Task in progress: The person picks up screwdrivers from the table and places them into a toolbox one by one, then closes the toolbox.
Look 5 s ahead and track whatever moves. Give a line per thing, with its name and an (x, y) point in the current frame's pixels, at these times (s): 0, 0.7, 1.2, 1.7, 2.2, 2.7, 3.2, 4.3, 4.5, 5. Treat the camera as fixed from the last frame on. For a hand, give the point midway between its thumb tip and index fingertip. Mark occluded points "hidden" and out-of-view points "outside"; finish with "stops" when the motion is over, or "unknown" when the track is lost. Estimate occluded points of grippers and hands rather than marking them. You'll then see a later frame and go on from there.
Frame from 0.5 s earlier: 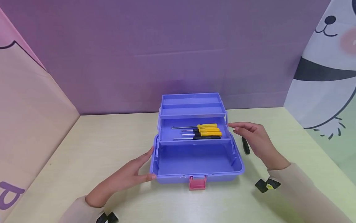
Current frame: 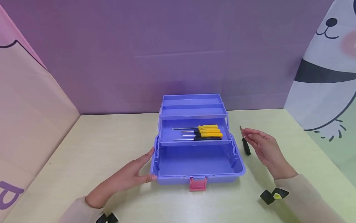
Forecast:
black-handled screwdriver: (245, 142) (245, 142) (245, 142) (245, 141) (245, 141) (242, 140) (242, 140) (245, 130) (246, 127) (245, 122)
right hand: (239, 131) (244, 135) (244, 138) (239, 142) (238, 146) (240, 145) (243, 142) (246, 132) (247, 130) (246, 125)

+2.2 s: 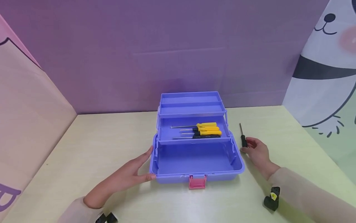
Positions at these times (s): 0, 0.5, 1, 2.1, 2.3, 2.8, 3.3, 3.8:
black-handled screwdriver: (244, 139) (241, 138) (241, 137) (244, 128) (245, 125) (244, 119) (241, 118) hidden
right hand: (237, 144) (239, 142) (242, 140) (245, 130) (246, 127) (245, 123) (243, 120) unknown

